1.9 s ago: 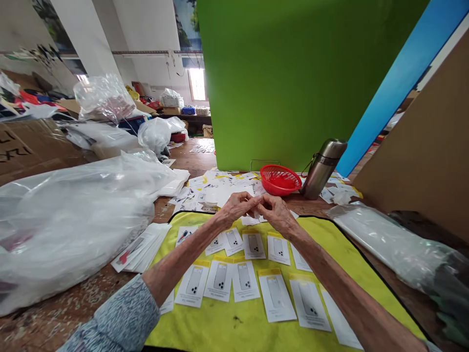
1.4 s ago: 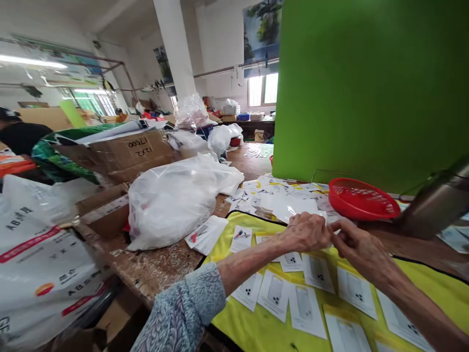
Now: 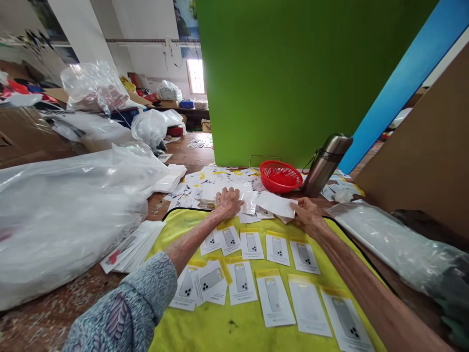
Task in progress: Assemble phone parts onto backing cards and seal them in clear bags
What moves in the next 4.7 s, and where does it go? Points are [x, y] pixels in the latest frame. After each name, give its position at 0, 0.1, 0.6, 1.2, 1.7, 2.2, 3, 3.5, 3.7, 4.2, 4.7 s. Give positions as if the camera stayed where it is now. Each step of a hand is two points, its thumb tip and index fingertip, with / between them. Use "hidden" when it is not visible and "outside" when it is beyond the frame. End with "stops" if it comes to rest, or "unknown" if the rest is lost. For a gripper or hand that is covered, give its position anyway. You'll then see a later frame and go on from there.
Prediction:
clear plastic bag with white back: [244, 200] [244, 200] [252, 198] [248, 211] [252, 208] [255, 208] [278, 210] hidden hidden hidden hidden
clear plastic bag with white back: hidden hidden hidden hidden hidden hidden [245, 202] [251, 199] [251, 210] [254, 210] [257, 209]
left hand: [242, 203]/[239, 203] [239, 200]/[237, 202] [246, 195]/[241, 196] [254, 200]/[251, 209] [251, 207]/[251, 213] [255, 208]/[252, 215] [238, 198]/[238, 199] [249, 193]/[244, 197] [260, 197]/[253, 204] [252, 201]/[254, 210] [253, 209]/[251, 213]
right hand: [283, 200]/[294, 205] [288, 200]/[294, 205] [255, 197]/[259, 202] [250, 203]/[261, 211] [255, 206]/[259, 214] [259, 208]/[260, 211] [296, 204]/[292, 197] [254, 199]/[260, 207] [250, 201]/[258, 210] [253, 201]/[262, 212] [260, 207]/[264, 211]

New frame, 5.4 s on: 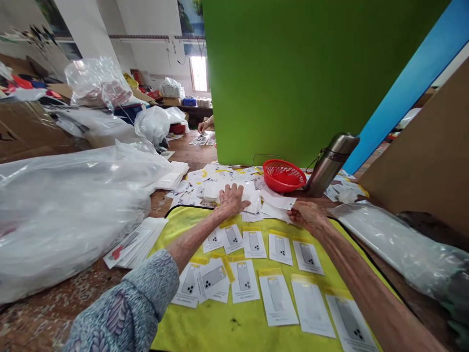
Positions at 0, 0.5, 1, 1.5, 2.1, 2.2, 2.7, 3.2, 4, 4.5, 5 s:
clear plastic bag with white back: [248, 198] [247, 199] [252, 202] [254, 210] [258, 207] [266, 197] [279, 203] [270, 202] hidden hidden hidden
clear plastic bag with white back: hidden hidden hidden hidden hidden hidden [246, 198] [251, 198] [255, 210] [261, 204] [264, 200]
left hand: [247, 203]/[243, 198] [240, 198]/[240, 201] [250, 196]/[248, 200] [253, 199]/[253, 205] [258, 200]/[255, 207] [254, 192]/[252, 201] [246, 202]/[243, 205] [248, 195]/[245, 199] [256, 199]/[256, 205] [256, 207]/[256, 212] [260, 199]/[256, 205]

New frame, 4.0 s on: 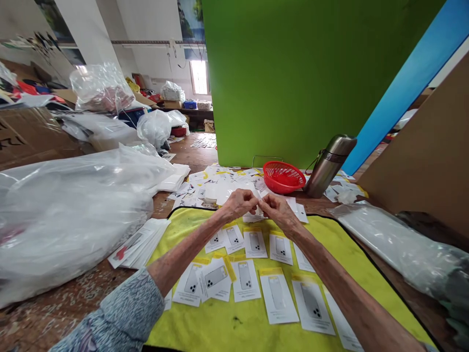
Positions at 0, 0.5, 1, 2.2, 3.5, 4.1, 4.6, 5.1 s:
clear plastic bag with white back: [255, 210] [261, 205] [264, 201] [270, 200] [277, 204] stops
phone case backing card: [215, 277] [215, 277] [215, 277] [215, 277] [210, 278] [181, 233] [186, 233] [186, 233]
left hand: [256, 200]/[256, 206] [256, 207]/[256, 212] [260, 199]/[256, 206] [249, 191]/[248, 195] [212, 284]/[209, 269] [179, 229]/[178, 230] [232, 205]/[230, 205] [239, 200]/[239, 202]
right hand: [256, 200]/[263, 209] [265, 203]/[267, 207] [268, 203]/[268, 206] [278, 203]/[285, 206] [247, 291]/[239, 290] [241, 286]/[236, 282] [250, 337]/[237, 331] [265, 309]/[253, 310]

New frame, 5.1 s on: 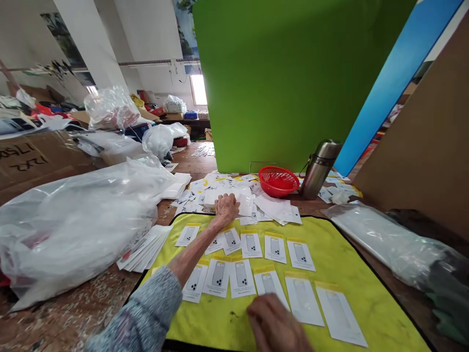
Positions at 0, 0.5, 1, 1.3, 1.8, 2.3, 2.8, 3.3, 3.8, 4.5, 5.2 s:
clear plastic bag with white back: [243, 202] [252, 211] [251, 234] [252, 230] [259, 228] [265, 207] [272, 205] [275, 204] [275, 204] [275, 204] hidden
clear plastic bag with white back: hidden hidden hidden hidden hidden hidden [240, 199] [248, 204] [246, 219] [256, 221] [273, 203]
left hand: [237, 204]/[236, 206] [246, 211]/[243, 213] [259, 218]/[255, 226] [255, 216]/[255, 231] [252, 226]/[251, 235] [253, 217]/[248, 228] [242, 204]/[237, 199] [241, 201]/[239, 203] [252, 206]/[247, 217] [249, 225]/[248, 232] [233, 203]/[233, 199]
right hand: [258, 300]/[247, 301] [256, 215]/[261, 225] [250, 222]/[259, 234] [251, 222]/[260, 234] [267, 222]/[262, 228] [274, 209]/[277, 213] [284, 208]/[289, 206] [257, 207]/[257, 206] [245, 213]/[254, 223] [261, 218]/[261, 221] [282, 206]/[288, 206]

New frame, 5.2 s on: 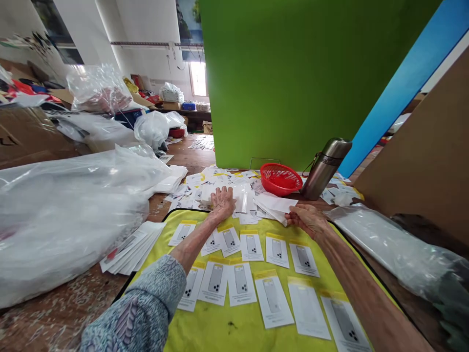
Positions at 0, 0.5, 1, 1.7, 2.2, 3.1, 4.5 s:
clear plastic bag with white back: [239, 198] [245, 198] [249, 209] [245, 224] [247, 217] [272, 205] [273, 204]
clear plastic bag with white back: hidden hidden hidden [232, 195] [232, 195] [232, 195] [251, 219]
left hand: [233, 201]/[233, 197] [235, 194]/[235, 195] [240, 203]/[240, 204] [254, 212]/[253, 220] [245, 215]/[248, 223] [240, 203]/[237, 200] [255, 212]/[251, 218]
right hand: [285, 206]/[292, 208] [264, 205]/[265, 201] [252, 209]/[258, 219] [246, 216]/[257, 226] [250, 214]/[251, 222] [279, 206]/[292, 208] [253, 216]/[261, 227]

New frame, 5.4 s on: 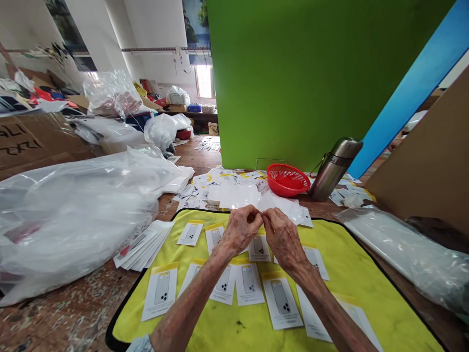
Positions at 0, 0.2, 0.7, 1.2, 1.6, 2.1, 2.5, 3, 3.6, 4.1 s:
clear plastic bag with white back: [261, 224] [263, 225] [271, 215] [283, 209] stops
clear plastic bag with white back: [238, 197] [238, 197] [238, 197] [238, 197] [253, 196] [266, 220] [244, 236] [233, 242] [227, 227] [249, 239]
left hand: [260, 217]/[261, 225] [261, 217]/[261, 229] [259, 220]/[253, 227] [241, 201]/[239, 198] [238, 197]/[238, 196] [245, 209]/[244, 213] [255, 215]/[254, 228] [254, 218]/[254, 229] [250, 222]/[252, 230] [250, 236]/[249, 243]
right hand: [264, 217]/[261, 223] [268, 221]/[263, 226] [279, 213]/[286, 220] [288, 211]/[299, 208] [289, 212]/[288, 208] [254, 220]/[260, 230] [251, 224]/[258, 237] [251, 225]/[259, 239] [256, 226]/[258, 235] [264, 229]/[265, 237]

